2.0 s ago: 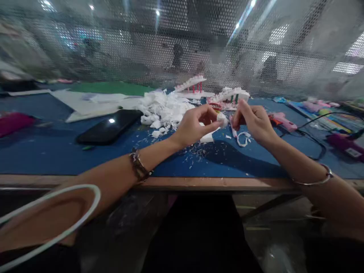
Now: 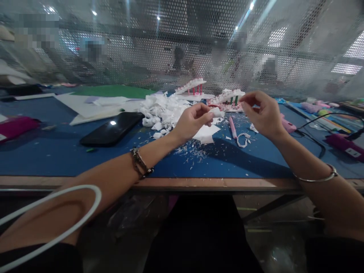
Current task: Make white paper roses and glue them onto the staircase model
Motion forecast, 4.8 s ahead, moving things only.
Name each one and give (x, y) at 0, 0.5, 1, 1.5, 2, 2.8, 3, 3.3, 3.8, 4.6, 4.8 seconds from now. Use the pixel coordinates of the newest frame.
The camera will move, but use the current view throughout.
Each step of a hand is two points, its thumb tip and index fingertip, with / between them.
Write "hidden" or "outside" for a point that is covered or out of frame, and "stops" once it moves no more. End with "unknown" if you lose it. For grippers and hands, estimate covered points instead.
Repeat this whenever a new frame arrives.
small white paper rose: (216, 113) (203, 98) (200, 92) (208, 92) (205, 89) (206, 103) (206, 103) (205, 103) (202, 104) (207, 113) (221, 144)
yellow-handled scissors: hidden (211, 110) (220, 101) (229, 92) (227, 115) (223, 120) (223, 120) (223, 118) (225, 113) (234, 105) (228, 108)
left hand: (214, 114)/(210, 114) (199, 97)/(199, 100) (197, 97)/(195, 93) (200, 96)/(200, 99) (200, 94)/(200, 97) (207, 105)/(206, 106) (206, 105)/(206, 106) (205, 104)/(205, 106) (203, 104)/(200, 103) (211, 103)/(210, 117) (224, 142)/(222, 146)
right hand: (242, 104)/(238, 104) (228, 105)/(225, 108) unknown

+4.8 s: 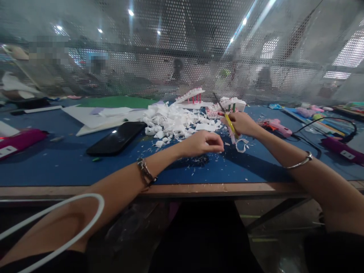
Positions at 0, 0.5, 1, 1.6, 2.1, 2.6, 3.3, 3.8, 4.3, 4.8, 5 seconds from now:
small white paper rose: (221, 150) (221, 161) (221, 160) (218, 152) (219, 153) (221, 155) stops
yellow-handled scissors: (226, 116) (211, 122) stops
pink pen tool: (231, 133) (231, 133) (232, 135) (251, 123) (243, 133) (239, 130) (239, 132) (240, 130) stops
left hand: (224, 148)/(222, 152) (223, 166)/(225, 164) (222, 165)/(223, 163) (220, 157)/(218, 152) (220, 156)/(216, 153) (219, 158)/(216, 155) (220, 155)/(215, 154) (219, 154)/(215, 154) (219, 155)/(216, 154) (216, 154)/(217, 155) (215, 155)/(217, 157)
right hand: (221, 120)/(231, 126) (215, 117)/(213, 117) (235, 135)/(230, 137) (234, 125)/(238, 127) (220, 139)/(226, 142) (213, 144)/(223, 145) (214, 145)/(226, 147) (216, 145)/(225, 146) stops

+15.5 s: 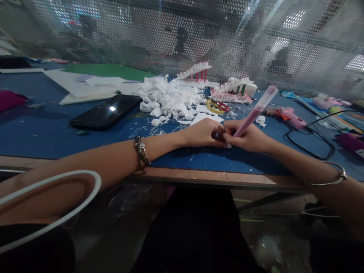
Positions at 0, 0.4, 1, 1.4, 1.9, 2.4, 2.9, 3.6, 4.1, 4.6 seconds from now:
pink pen tool: (254, 114) (264, 108) (259, 118) (262, 121) (262, 126) (263, 125) (266, 126) (265, 124) (264, 123) (259, 121)
left hand: (228, 147)/(222, 144) (227, 144)/(222, 143) (221, 139)/(224, 142) (219, 138)/(222, 142) (219, 138)/(222, 142) (219, 138)/(221, 141) (220, 139)/(221, 140) stops

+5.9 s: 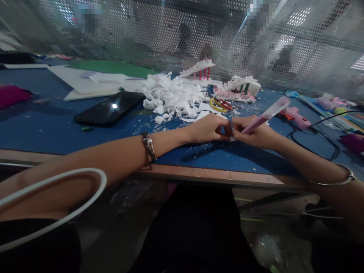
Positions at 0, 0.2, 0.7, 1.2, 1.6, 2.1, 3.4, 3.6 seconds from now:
pink pen tool: (262, 118) (259, 121) (271, 117) (271, 115) (265, 114) (267, 118) (270, 115) (278, 111)

